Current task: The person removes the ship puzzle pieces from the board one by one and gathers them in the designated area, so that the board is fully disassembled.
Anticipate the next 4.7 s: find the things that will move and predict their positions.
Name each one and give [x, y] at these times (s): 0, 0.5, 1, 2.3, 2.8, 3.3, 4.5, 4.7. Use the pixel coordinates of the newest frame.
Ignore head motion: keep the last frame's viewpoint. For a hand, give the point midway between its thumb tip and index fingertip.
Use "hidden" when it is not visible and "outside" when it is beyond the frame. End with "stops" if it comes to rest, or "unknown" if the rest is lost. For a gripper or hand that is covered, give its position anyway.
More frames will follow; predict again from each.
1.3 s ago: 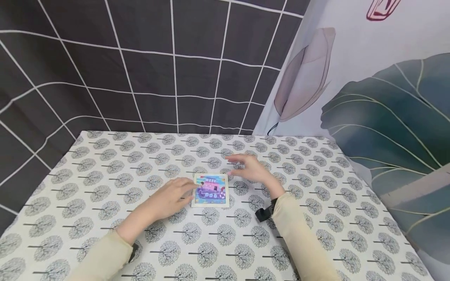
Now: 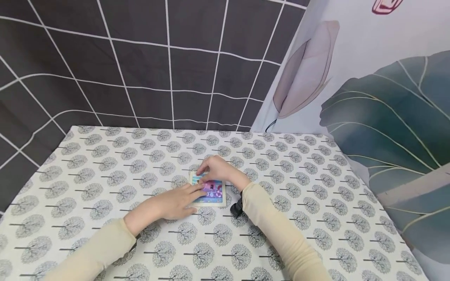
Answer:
turquoise and pink corner puzzle piece: [196, 179] [195, 178] [196, 178] [196, 177] [196, 177] [199, 176] [227, 177] [229, 177]
right hand: [200, 180] [198, 179] [197, 180] [200, 179] [198, 179] [204, 174] [231, 177] [233, 176]

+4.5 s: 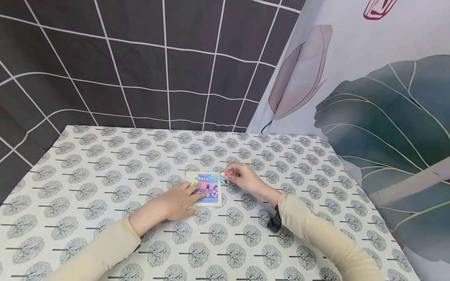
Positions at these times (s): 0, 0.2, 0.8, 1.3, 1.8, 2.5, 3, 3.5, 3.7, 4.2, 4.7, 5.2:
right hand: [227, 177] [229, 176] [227, 176] [227, 177] [226, 175] [213, 175] [200, 180] stops

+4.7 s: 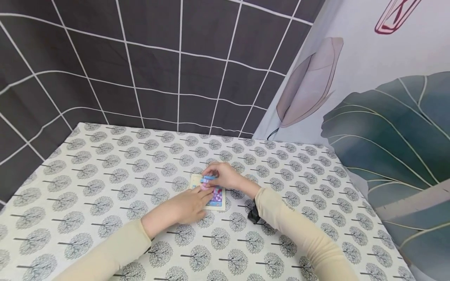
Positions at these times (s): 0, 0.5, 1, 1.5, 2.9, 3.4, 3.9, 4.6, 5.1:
blue puzzle piece with ship windows: [207, 180] [208, 181] [209, 176] [224, 172] [251, 178] [250, 181] [246, 182] [244, 182] hidden
right hand: [207, 181] [209, 182] [208, 177] [227, 172] [252, 178] [251, 182] [247, 183] [246, 183] [234, 180]

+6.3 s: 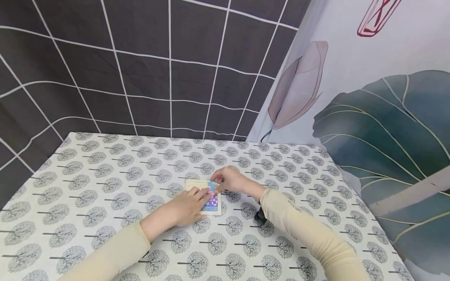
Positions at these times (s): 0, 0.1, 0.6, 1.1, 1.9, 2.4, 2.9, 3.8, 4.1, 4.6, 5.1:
light blue corner puzzle piece: [212, 185] [212, 185] [212, 185] [212, 185] [216, 185] [226, 187] [242, 187] [258, 188] stops
left hand: [211, 206] [210, 208] [199, 215] [200, 216] unknown
right hand: [215, 188] [215, 188] [215, 189] [215, 186] [218, 183] [231, 185] [246, 186] [261, 186] stops

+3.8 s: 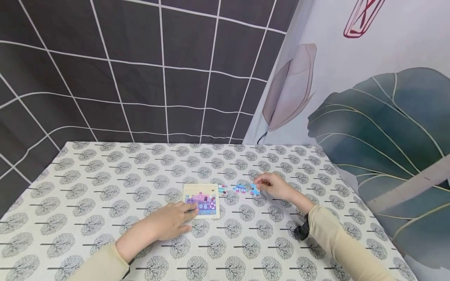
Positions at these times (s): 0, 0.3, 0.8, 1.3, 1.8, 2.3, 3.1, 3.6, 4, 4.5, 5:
right hand: [259, 187] [258, 187] [258, 187] [259, 187] [260, 188] [258, 185] [238, 177] [215, 181] [201, 186] [192, 192] [191, 198]

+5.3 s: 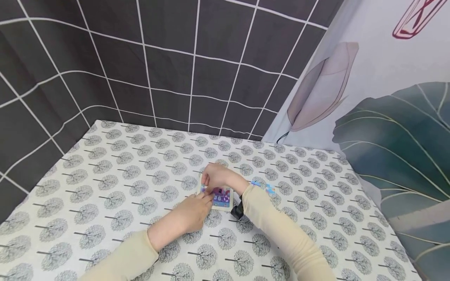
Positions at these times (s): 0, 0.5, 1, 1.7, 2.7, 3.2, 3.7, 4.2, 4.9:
purple and pink puzzle piece: [205, 189] [206, 188] [206, 189] [206, 188] [220, 190] [232, 191] [238, 194] [239, 198] [238, 198]
right hand: [207, 191] [208, 190] [207, 190] [207, 188] [225, 191] [234, 193] [239, 195] [240, 200] [238, 200]

